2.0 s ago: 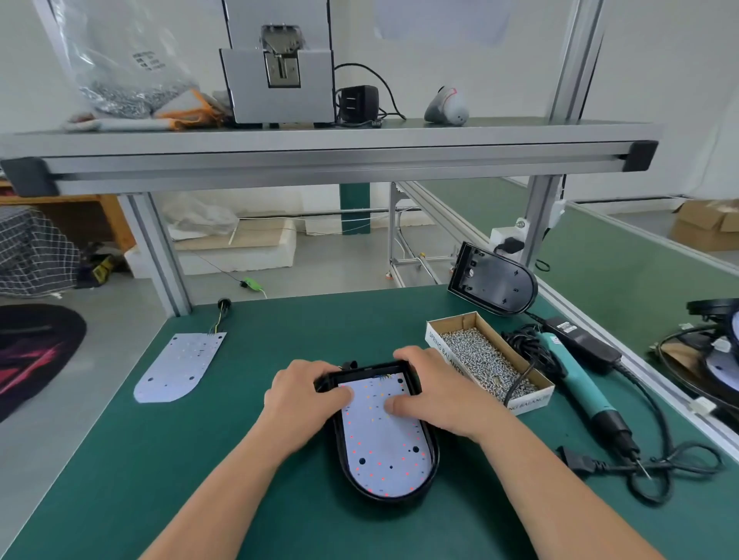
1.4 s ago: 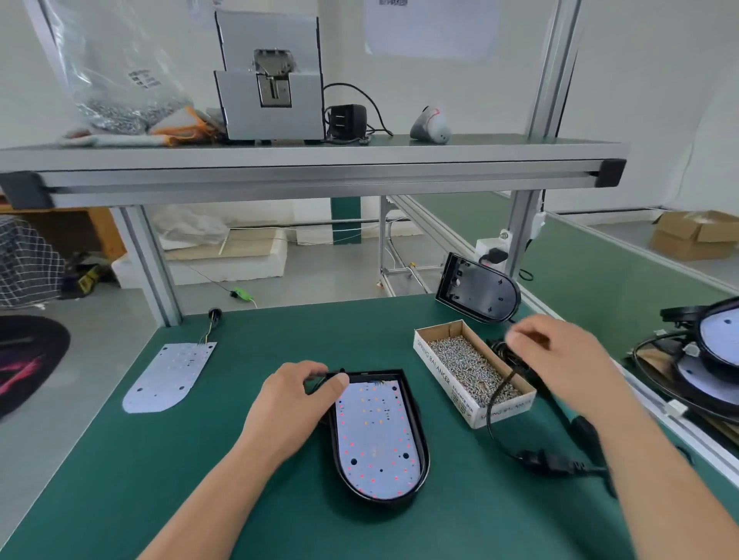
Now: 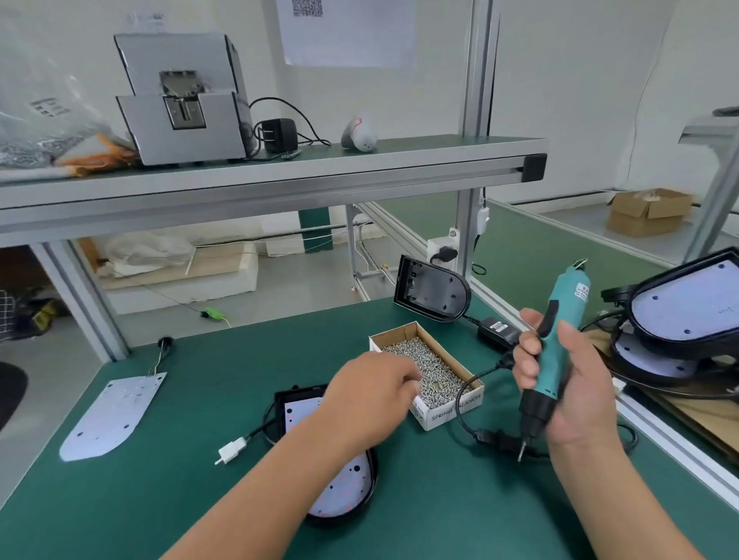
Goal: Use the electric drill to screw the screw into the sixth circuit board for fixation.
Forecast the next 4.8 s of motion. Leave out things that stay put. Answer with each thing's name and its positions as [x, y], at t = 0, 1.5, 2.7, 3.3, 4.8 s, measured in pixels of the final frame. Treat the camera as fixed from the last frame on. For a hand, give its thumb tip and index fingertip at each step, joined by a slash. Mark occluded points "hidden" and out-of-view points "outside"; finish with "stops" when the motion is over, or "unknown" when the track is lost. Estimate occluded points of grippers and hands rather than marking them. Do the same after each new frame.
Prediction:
teal electric screwdriver: [554, 352] [561, 349] [392, 324] [391, 340] [386, 344]
small silver screw: hidden hidden [348, 396] [354, 413] [349, 411]
left hand: [412, 374]/[416, 378] [437, 376]/[437, 386] [336, 404]/[346, 401] [351, 427]/[356, 420] [344, 413]/[346, 419]
right hand: [551, 324]/[523, 315] [565, 323]/[538, 314] [424, 283]/[417, 285] [421, 306]/[416, 311] [422, 307]/[410, 316]

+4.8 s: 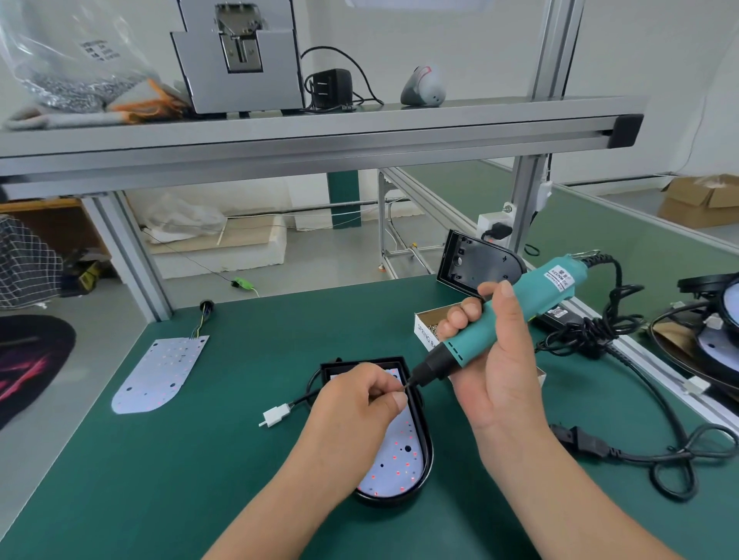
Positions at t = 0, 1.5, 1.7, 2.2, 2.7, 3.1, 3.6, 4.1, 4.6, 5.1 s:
teal electric screwdriver: [502, 318] [510, 319] [500, 319] [465, 311] [446, 304] [439, 302] [483, 312] [493, 315] stops
small silver screw: [403, 390] [409, 380] [401, 384] [368, 392] [365, 395] [362, 397] hidden hidden hidden hidden
small silver screw: hidden hidden hidden hidden hidden hidden hidden [348, 373] [374, 376] [382, 378]
left hand: [397, 391]/[400, 398] [353, 419]/[326, 406] [370, 420]/[355, 408] [374, 417]/[369, 406] [373, 417]/[361, 411] [376, 419]/[369, 410] [331, 387]/[334, 393] [335, 348]/[338, 362] [366, 383]/[371, 374] [376, 387]/[378, 376]
right hand: [494, 283]/[477, 292] [501, 287]/[489, 296] [484, 286]/[479, 297] [442, 288]/[444, 300] [412, 290]/[414, 297] [393, 307]/[391, 296] [468, 289]/[457, 286] [478, 286]/[469, 289] [491, 278]/[479, 283] [484, 281]/[475, 287]

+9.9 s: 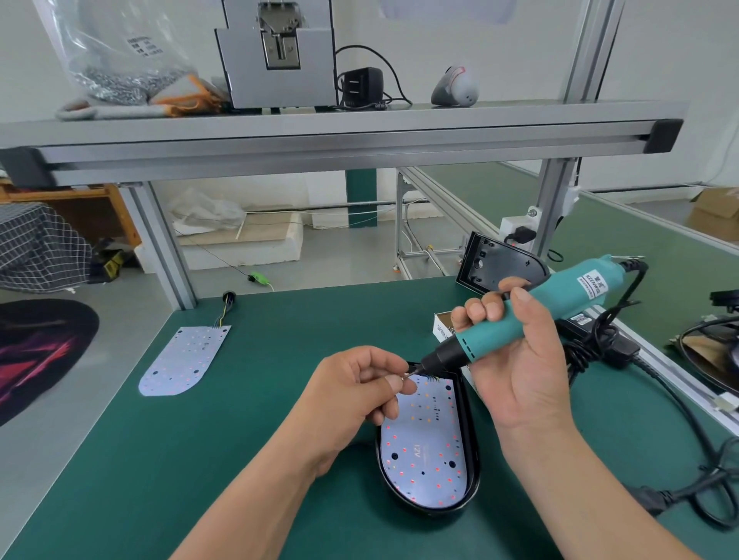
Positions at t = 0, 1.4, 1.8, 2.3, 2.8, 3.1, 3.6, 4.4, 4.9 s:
black casing with white LED circuit board: [424, 436] [425, 437] [426, 436] [426, 438] [424, 437] [404, 425] stops
teal electric screwdriver: [524, 314] [549, 317] [542, 317] [523, 311] [527, 313] [539, 317] [533, 325] [528, 327] [524, 327]
small silver screw: [406, 375] [454, 393] [450, 398] [452, 398] [450, 395] hidden hidden hidden hidden
left hand: [389, 384]/[398, 374] [399, 417]/[384, 395] [397, 418]/[384, 392] [396, 421]/[385, 394] [396, 420]/[385, 393] [353, 360]/[355, 375] [337, 372]/[343, 352] [316, 356]/[316, 349] [375, 360]/[380, 364]
right hand: [504, 291]/[503, 288] [517, 294]/[524, 300] [508, 299]/[514, 303] [478, 303]/[492, 311] [480, 315]/[482, 305] [515, 300]/[513, 294] [511, 304]/[509, 299] [504, 307]/[503, 302] [503, 305]/[501, 302]

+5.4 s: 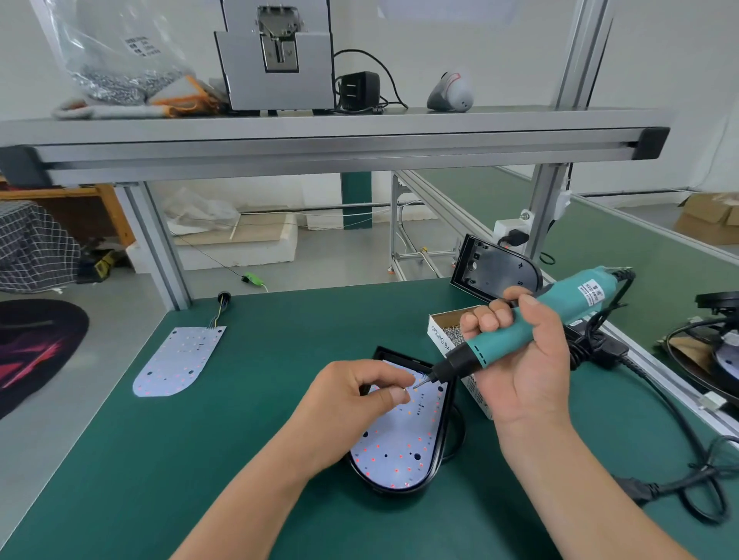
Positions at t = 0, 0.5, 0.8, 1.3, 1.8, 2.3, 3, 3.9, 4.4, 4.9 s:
teal electric screwdriver: [525, 324] [522, 326] [522, 325] [521, 325] [512, 322] [513, 327] [484, 336] [455, 345] [445, 351] [451, 350]
small silver screw: [410, 389] [413, 390] [412, 391] [412, 392] [408, 388] [411, 387] [394, 430] [383, 458] [381, 460] hidden
left hand: [403, 386]/[414, 374] [408, 389]/[418, 372] [403, 386]/[418, 369] [401, 387]/[418, 374] [401, 387]/[413, 372] [404, 380]/[410, 364] [384, 399]/[368, 394] [383, 404]/[360, 405] stops
right hand: [510, 298]/[506, 296] [502, 301]/[500, 299] [499, 302]/[499, 299] [500, 303]/[498, 300] [491, 295]/[489, 298] [496, 296]/[489, 302] [461, 312]/[460, 317] [416, 347]/[416, 339] [400, 364]/[415, 373] [414, 351]/[404, 339]

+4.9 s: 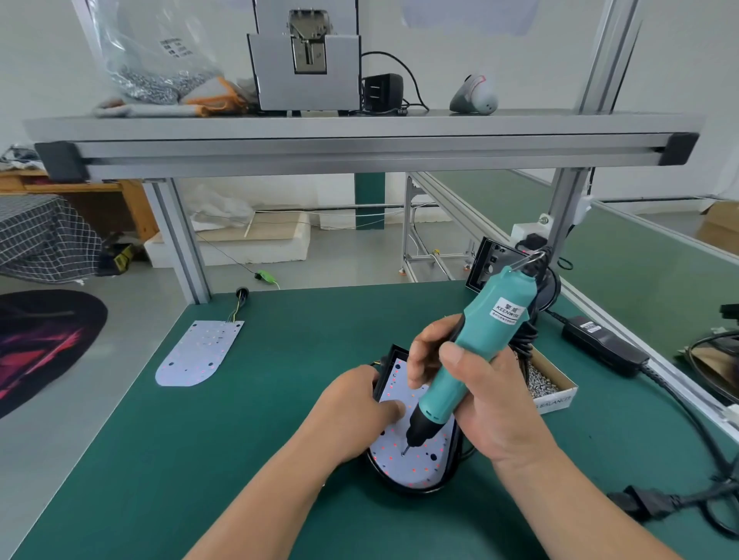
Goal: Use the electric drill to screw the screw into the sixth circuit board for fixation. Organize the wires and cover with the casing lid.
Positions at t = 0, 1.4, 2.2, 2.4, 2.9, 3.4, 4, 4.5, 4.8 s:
black casing with white LED circuit board: [412, 423] [415, 418] [413, 408] [413, 401] [417, 389] [449, 368] [396, 417] [396, 419] [400, 430]
teal electric screwdriver: [475, 349] [607, 373] [609, 375] [611, 374] [620, 380] stops
left hand: [396, 403]/[375, 401] [395, 398]/[381, 402] [384, 378]/[370, 396] [382, 375]/[371, 392] [391, 367]/[388, 370] [400, 464]/[414, 426] [343, 389]/[361, 387] [357, 352]/[371, 366] [388, 366]/[401, 378]
right hand: [435, 350]/[425, 338] [587, 371]/[581, 356] [602, 383]/[595, 342] [589, 362]/[595, 337] [449, 379]/[447, 368] [482, 365]/[472, 343] [453, 420]/[433, 392] [451, 444]/[416, 406] [409, 354]/[396, 370]

